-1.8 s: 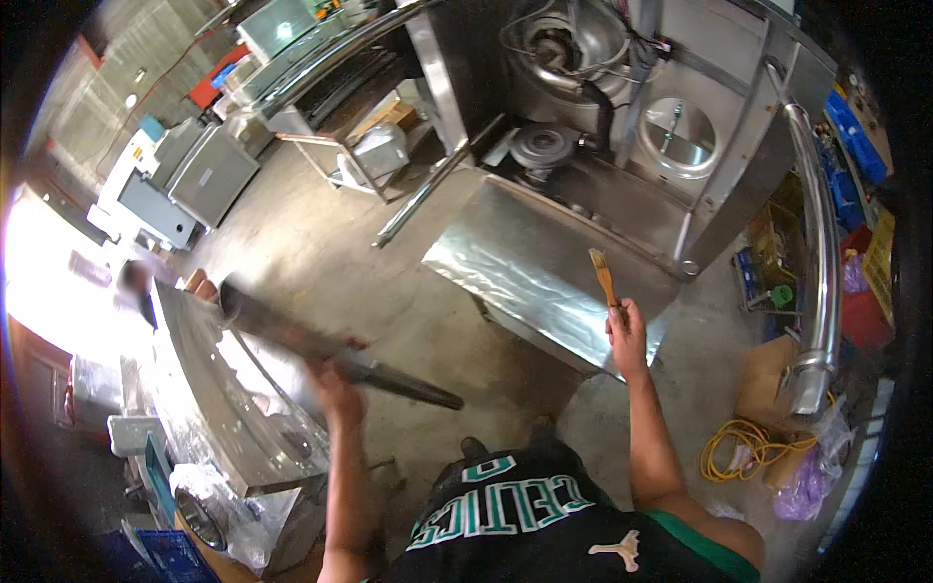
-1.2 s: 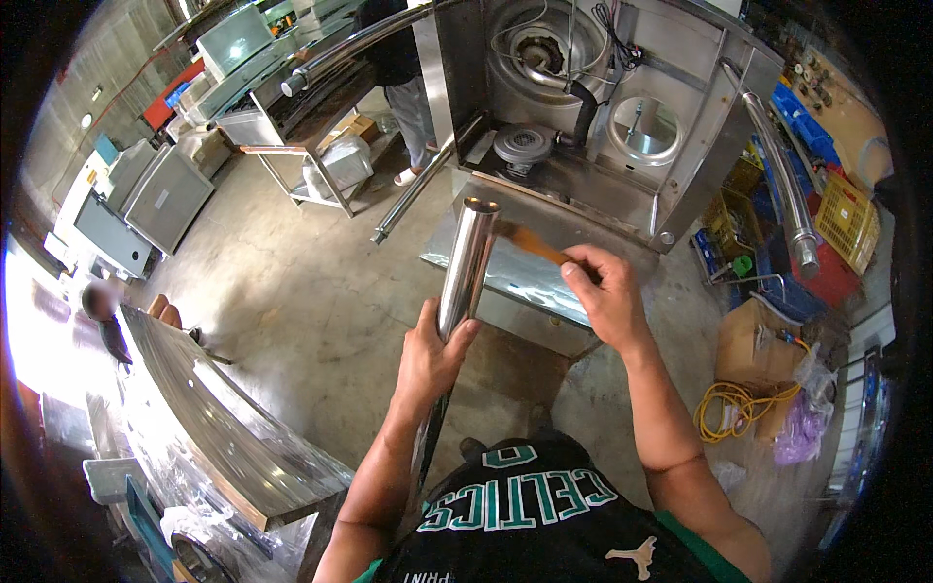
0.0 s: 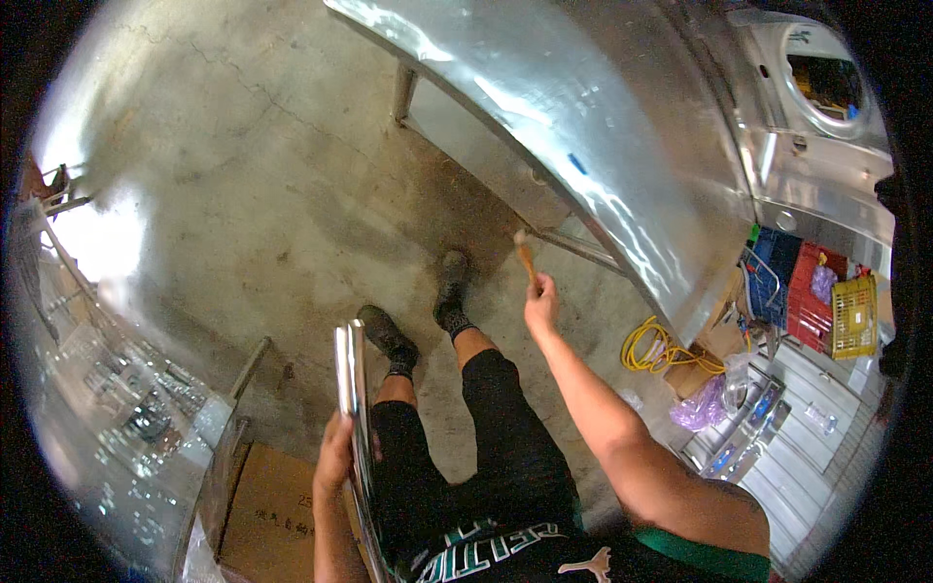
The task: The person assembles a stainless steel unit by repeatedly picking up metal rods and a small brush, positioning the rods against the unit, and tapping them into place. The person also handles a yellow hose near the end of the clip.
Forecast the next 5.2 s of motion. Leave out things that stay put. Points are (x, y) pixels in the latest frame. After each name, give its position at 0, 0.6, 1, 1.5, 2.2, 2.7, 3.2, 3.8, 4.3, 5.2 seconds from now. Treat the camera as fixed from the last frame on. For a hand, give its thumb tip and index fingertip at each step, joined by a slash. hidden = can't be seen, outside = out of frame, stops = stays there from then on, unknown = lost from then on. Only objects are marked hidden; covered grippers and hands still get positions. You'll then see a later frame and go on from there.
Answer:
stainless steel tube leg: (354, 445) (411, 435) (410, 428) (397, 478) (803, 337) (727, 328) (727, 317) (708, 300) (732, 270) (701, 249)
small wooden-handled brush: (528, 262) (543, 197) hidden hidden hidden hidden hidden hidden hidden hidden
left hand: (345, 410)/(361, 414) (424, 422)/(417, 431) (427, 422)/(415, 419) (434, 511)/(370, 438) (863, 405)/(843, 358) (751, 271)/(728, 262) (748, 263)/(727, 255) (879, 247)/(868, 221) (879, 257)/(868, 230) (883, 268)/(871, 244)
right hand: (530, 282)/(536, 275) (541, 193)/(553, 188) (535, 202)/(550, 191) (476, 430)/(490, 396) (638, 481)/(654, 440) (665, 454)/(686, 436) (671, 443)/(693, 427) (652, 420)/(665, 411) (699, 328)/(694, 345) (607, 378)/(613, 383)

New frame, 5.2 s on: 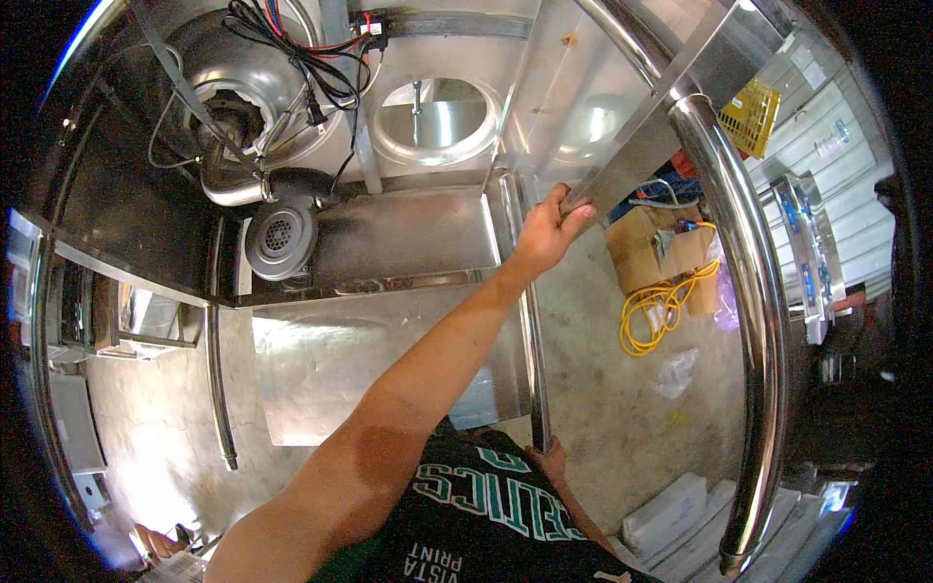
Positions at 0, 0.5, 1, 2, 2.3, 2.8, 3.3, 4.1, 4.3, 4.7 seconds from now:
left hand: (592, 207)/(571, 201) (590, 210)/(565, 199) (586, 208)/(559, 189) (585, 208)/(565, 196) (584, 210)/(561, 189) (585, 208)/(554, 187) (580, 203)/(562, 196) (579, 199)/(556, 182) stops
right hand: (526, 449)/(545, 441) (537, 443)/(554, 437) (534, 437)/(553, 429) (534, 441)/(554, 433) (535, 439)/(555, 432) (535, 437)/(553, 432) (530, 425)/(536, 422) (554, 427)/(543, 433) stops

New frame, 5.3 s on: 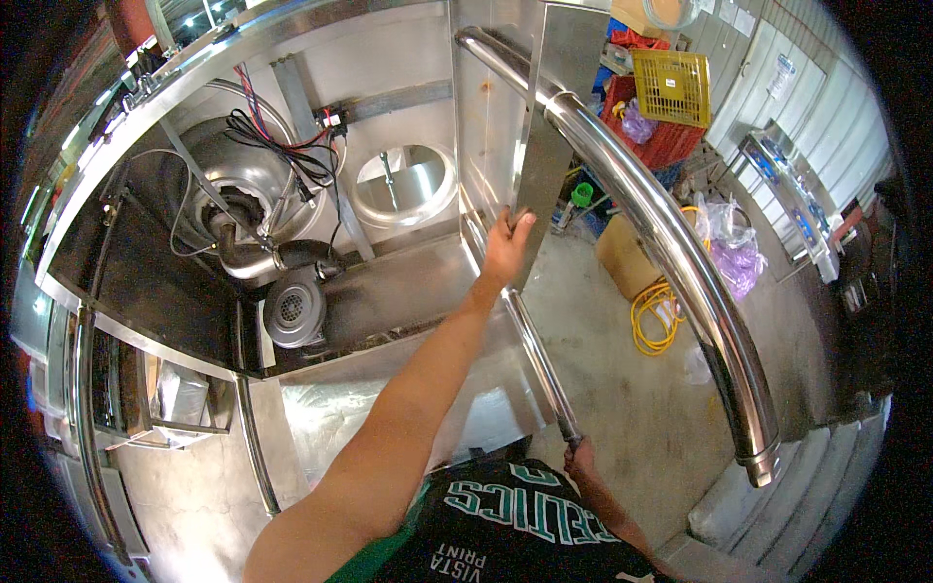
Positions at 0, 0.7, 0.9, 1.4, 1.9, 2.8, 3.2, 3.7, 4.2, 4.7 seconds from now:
stainless steel tube leg: (528, 329) (526, 334) (525, 337) (552, 379) stops
left hand: (530, 217)/(509, 209) (551, 362)/(525, 365) (547, 359)/(528, 360) (657, 267)/(690, 271) (705, 285)/(723, 288) (565, 464)/(558, 463) (552, 483)/(536, 479) (596, 459)/(579, 450) (662, 371)/(650, 367) (705, 276)/(697, 276)
right hand: (580, 433)/(570, 446) (577, 436)/(565, 452) (591, 435)/(580, 447) (740, 465)/(776, 425) (788, 441)/(808, 401) (610, 502)/(607, 500) (650, 475)/(648, 479) (630, 469)/(629, 467) (673, 438)/(674, 434) (734, 362)/(733, 366)

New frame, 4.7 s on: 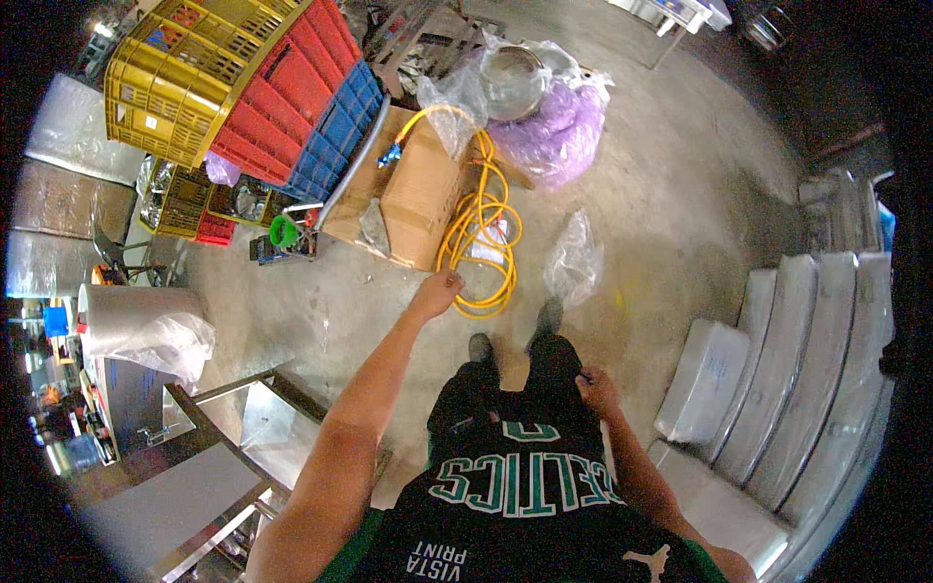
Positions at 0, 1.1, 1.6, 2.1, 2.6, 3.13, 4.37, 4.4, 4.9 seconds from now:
yellow gas hose with fittings: (478, 245) (480, 240) (490, 196) (442, 236) (432, 146) (447, 326) (427, 331) (423, 332) (442, 302)
left hand: (461, 284)/(454, 282) (448, 168)/(432, 161) (52, 182)/(47, 176) outside (360, 503)/(373, 493) (356, 278)/(285, 297) (386, 558)/(402, 543) (396, 540)/(400, 531) (460, 375)/(442, 382)
right hand: (575, 380)/(582, 374) (574, 253)/(579, 249) (515, 217)/(517, 184) (376, 194)/(386, 192) unknown

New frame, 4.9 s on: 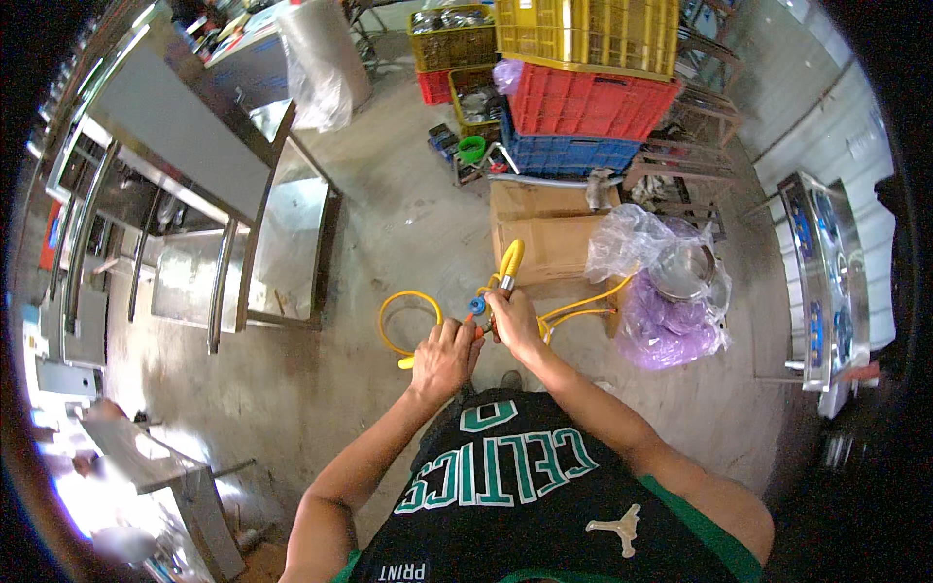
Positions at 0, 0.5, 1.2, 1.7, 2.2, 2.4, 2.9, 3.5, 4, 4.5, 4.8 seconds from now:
yellow gas hose with fittings: (493, 309) (515, 325) (521, 334) (523, 318) (522, 324) (514, 329) (504, 336) (515, 320) (516, 292) (486, 313) (493, 322)
left hand: (482, 341)/(468, 331) (478, 377)/(475, 392) (483, 372)/(475, 384) (500, 354)/(496, 341) (496, 338)/(490, 332) (493, 348)/(483, 351) (499, 380)/(485, 383) (510, 353)/(507, 347) (510, 337)/(505, 329) (476, 351)/(472, 350) (479, 383)/(468, 384)
right hand: (487, 295)/(493, 310) (495, 339)/(503, 343) (503, 342)/(513, 343) (513, 315)/(528, 320) (510, 324)/(529, 328) (503, 335)/(521, 328) (493, 343)/(510, 331) (502, 333)/(522, 317) (496, 294)/(518, 271) (474, 320)/(488, 309) (472, 328)/(489, 311)

